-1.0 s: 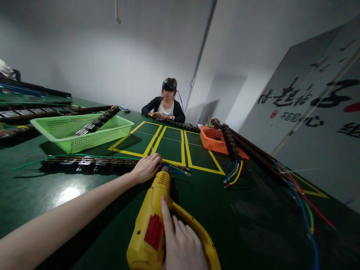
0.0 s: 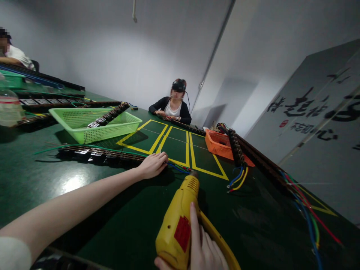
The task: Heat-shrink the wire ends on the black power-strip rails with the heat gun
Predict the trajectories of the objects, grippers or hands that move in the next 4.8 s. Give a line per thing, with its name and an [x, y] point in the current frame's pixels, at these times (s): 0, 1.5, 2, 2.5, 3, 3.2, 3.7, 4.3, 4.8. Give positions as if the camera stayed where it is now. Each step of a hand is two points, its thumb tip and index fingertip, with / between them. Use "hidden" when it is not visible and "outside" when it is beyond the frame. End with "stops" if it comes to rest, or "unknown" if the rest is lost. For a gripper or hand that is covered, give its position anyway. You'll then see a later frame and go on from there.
yellow heat gun: [181, 219] [182, 227] [164, 217] [159, 215] [177, 225] [183, 225] [160, 214] [169, 223] [198, 230]
right hand: [166, 254]/[196, 205] outside/[197, 212] [138, 264]/[179, 200] [130, 268]/[174, 199] outside/[192, 209] outside/[198, 210] [134, 263]/[177, 198] outside/[184, 202] [185, 269]/[212, 211]

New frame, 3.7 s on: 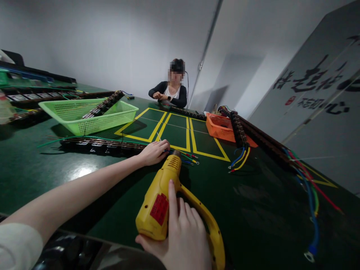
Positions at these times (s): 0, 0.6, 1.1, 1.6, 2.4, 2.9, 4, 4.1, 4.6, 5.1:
yellow heat gun: [162, 196] [171, 203] [200, 207] [198, 206] [164, 199] [166, 198] [172, 195] [165, 197] [166, 197] [193, 201]
right hand: [140, 238]/[177, 180] [155, 245]/[185, 183] [189, 240]/[213, 190] [185, 240]/[212, 190] [141, 243]/[177, 182] [144, 242]/[177, 182] [150, 234]/[185, 181] [144, 236]/[180, 181] [144, 242]/[179, 182] [181, 232]/[206, 187]

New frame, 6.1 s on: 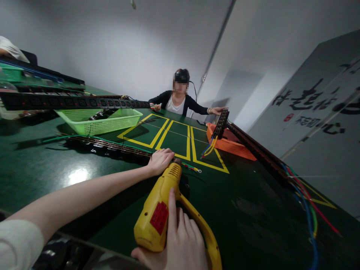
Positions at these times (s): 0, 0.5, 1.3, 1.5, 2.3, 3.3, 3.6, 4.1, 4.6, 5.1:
yellow heat gun: [161, 205] [169, 208] [186, 208] [169, 204] [164, 205] [173, 206] [162, 202] [168, 206] [192, 222] [193, 223]
right hand: [139, 250]/[176, 190] [155, 255]/[183, 191] [169, 238]/[201, 197] [152, 241]/[184, 191] [147, 254]/[176, 189] [154, 245]/[187, 193] [138, 247]/[176, 188] [150, 253]/[180, 190] [192, 251]/[204, 207] outside/[207, 206]

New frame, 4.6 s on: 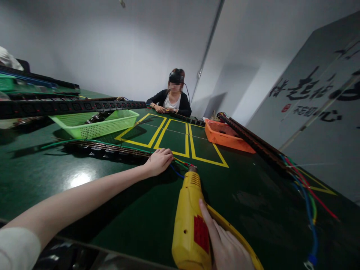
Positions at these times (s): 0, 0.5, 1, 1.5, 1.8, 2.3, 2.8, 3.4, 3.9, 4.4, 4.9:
yellow heat gun: [193, 218] [194, 218] [193, 220] [174, 209] [161, 204] [160, 197] [181, 203] [161, 202] [158, 202] [177, 206] [159, 205]
left hand: [173, 158]/[172, 160] [172, 155]/[171, 157] [172, 153]/[170, 154] [168, 151]/[168, 152] [168, 148]/[169, 152] [165, 153]/[168, 152] [164, 155]/[168, 151] [166, 153]/[169, 152] stops
right hand: [195, 246]/[204, 202] outside/[207, 201] outside/[206, 201] [157, 262]/[186, 192] [142, 257]/[171, 188] [142, 252]/[169, 182] [164, 252]/[190, 190] [142, 251]/[173, 186] [139, 255]/[169, 186] [163, 257]/[187, 192] [141, 251]/[174, 187]

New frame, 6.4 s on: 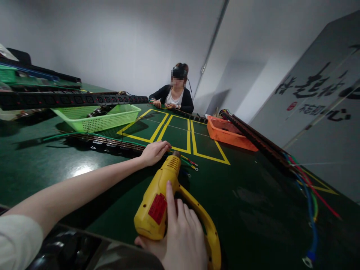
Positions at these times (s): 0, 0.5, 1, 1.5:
yellow heat gun: [160, 197] [163, 196] [190, 199] [199, 200]
left hand: [168, 146]/[170, 149] [168, 146]/[170, 148] [168, 148]/[170, 149] [176, 151]/[170, 155]
right hand: [143, 237]/[175, 180] [142, 246]/[173, 182] [172, 240]/[201, 188] [181, 232]/[210, 189]

